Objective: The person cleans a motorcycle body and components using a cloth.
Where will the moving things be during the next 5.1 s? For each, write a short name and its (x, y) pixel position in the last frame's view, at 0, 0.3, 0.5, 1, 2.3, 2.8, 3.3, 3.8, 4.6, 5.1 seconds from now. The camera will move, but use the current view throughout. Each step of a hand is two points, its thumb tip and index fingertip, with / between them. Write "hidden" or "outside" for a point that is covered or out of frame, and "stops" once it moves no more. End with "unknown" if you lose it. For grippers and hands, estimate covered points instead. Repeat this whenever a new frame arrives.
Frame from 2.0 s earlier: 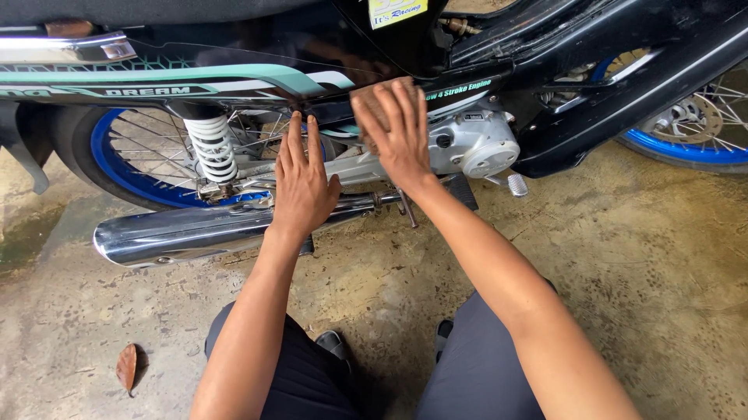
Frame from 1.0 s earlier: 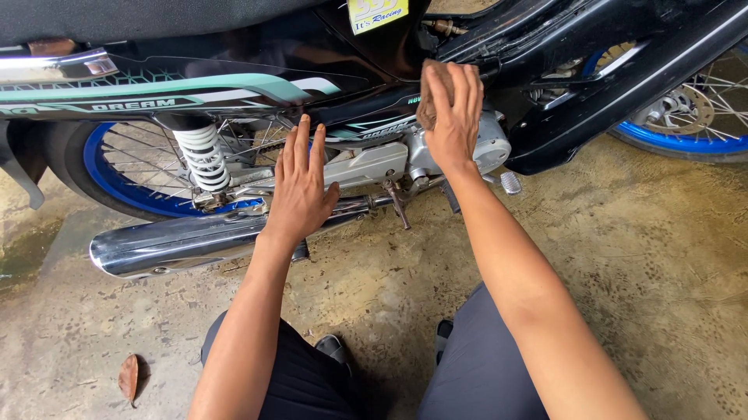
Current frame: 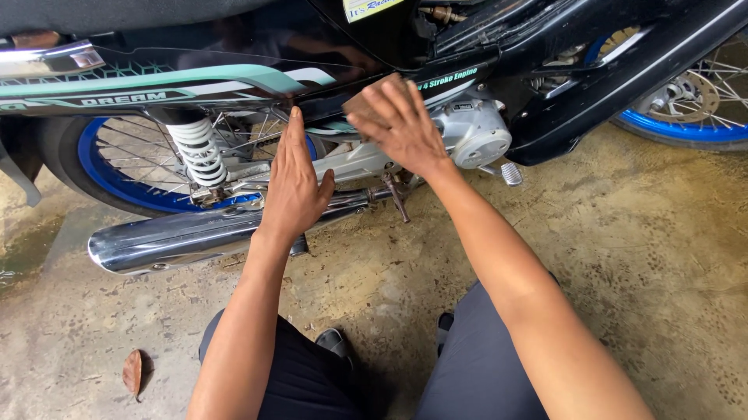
brown cleaning cloth: (368, 105) (425, 85) (432, 86) (402, 97) (398, 154) (371, 182) (370, 200) (377, 194) (355, 216) (352, 230)
left hand: (328, 173)/(293, 114) (328, 174)/(298, 114) (331, 174)/(304, 112) (364, 158)/(333, 110) (366, 162)/(340, 124) (350, 159)/(360, 147) (355, 184)/(360, 139) (342, 153)/(351, 147) (342, 158)/(334, 149) (349, 158)/(349, 144)
right hand: (386, 121)/(352, 115) (408, 107)/(418, 66) (395, 123)/(430, 61) (398, 122)/(412, 62) (401, 120)/(403, 104) (366, 132)/(362, 114) (353, 138)/(357, 109) (368, 146)/(371, 121) (351, 171)/(353, 163) (352, 157)/(357, 149)

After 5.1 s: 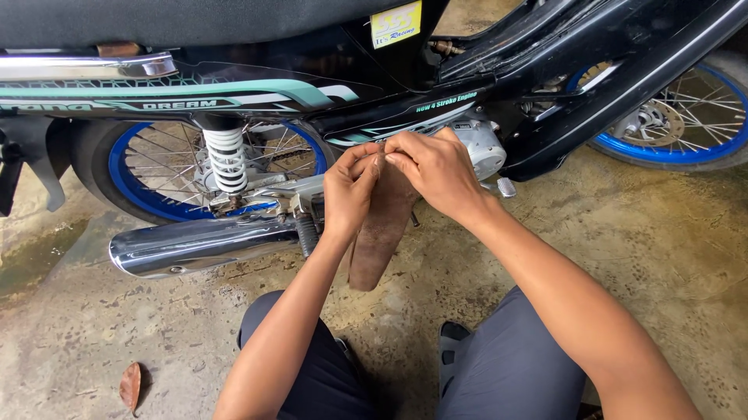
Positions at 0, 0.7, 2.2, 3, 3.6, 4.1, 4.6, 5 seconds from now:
brown cleaning cloth: (382, 222) (386, 217) (392, 220) (367, 187) (370, 191) (370, 172) (409, 241) (379, 229)
left hand: (380, 160)/(380, 148) (387, 162)/(388, 153) (370, 159)/(373, 149) (322, 140)/(324, 134) (309, 133)/(314, 133) (307, 131)/(313, 136) (359, 154)/(365, 152) (376, 158)/(383, 160)
right hand: (388, 157)/(392, 150) (393, 154)/(393, 146) (394, 187)/(404, 165) (411, 178)/(400, 147) (415, 172)/(451, 166) (418, 152)/(417, 157) (402, 220)/(434, 225) (394, 206)/(389, 201)

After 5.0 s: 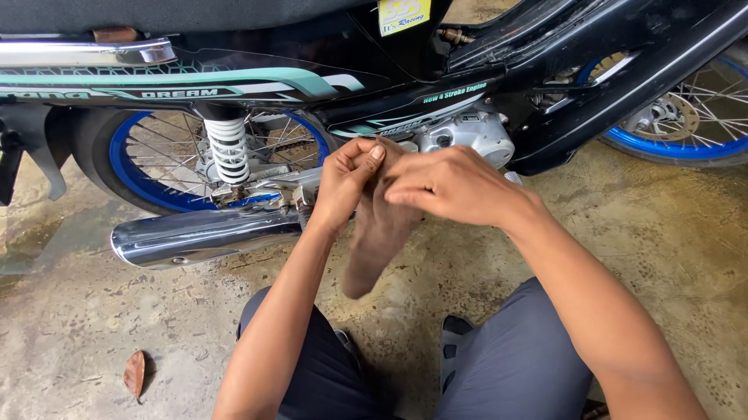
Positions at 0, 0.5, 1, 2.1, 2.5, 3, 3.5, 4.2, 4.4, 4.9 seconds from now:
brown cleaning cloth: (381, 224) (401, 208) (399, 212) (421, 187) (433, 171) (485, 125) (489, 128) (494, 139) (502, 139) (507, 137)
left hand: (379, 151)/(386, 153) (387, 158)/(394, 149) (393, 164)/(400, 147) (409, 178)/(404, 158) (425, 216)/(427, 182) (426, 219)/(434, 209) (423, 221)/(426, 183) (415, 213)/(415, 212) (431, 229)/(445, 212) (420, 204)/(415, 189)
right hand: (396, 201)/(392, 196) (394, 162)/(393, 121) (394, 156)/(415, 135) (421, 129)/(426, 120) (439, 107)/(445, 101) outside (556, 1)/outside (550, 42)/(563, 19) (555, 53)/(566, 31) (599, 39)/(607, 2)

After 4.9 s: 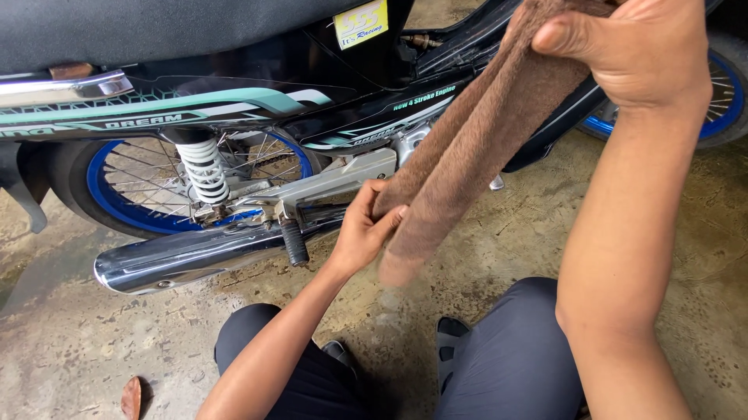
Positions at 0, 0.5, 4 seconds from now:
brown cleaning cloth: (479, 140) (478, 135) (501, 110)
left hand: (404, 211)/(399, 195) (406, 213)/(411, 198) (382, 226)/(406, 221)

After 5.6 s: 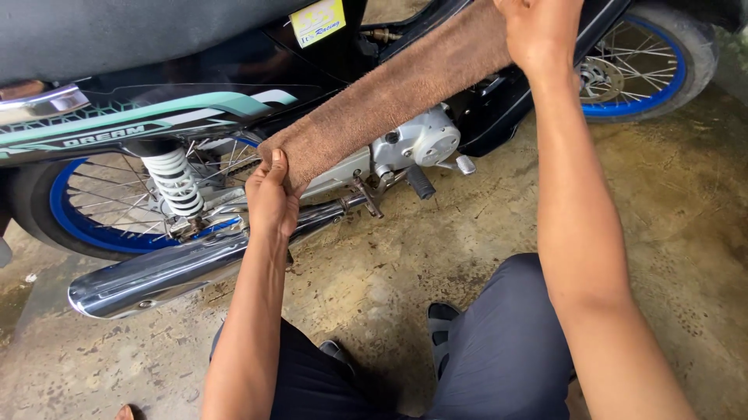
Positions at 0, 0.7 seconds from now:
brown cleaning cloth: (388, 97) (375, 178)
left hand: (276, 150)/(289, 148) (313, 168)/(326, 169)

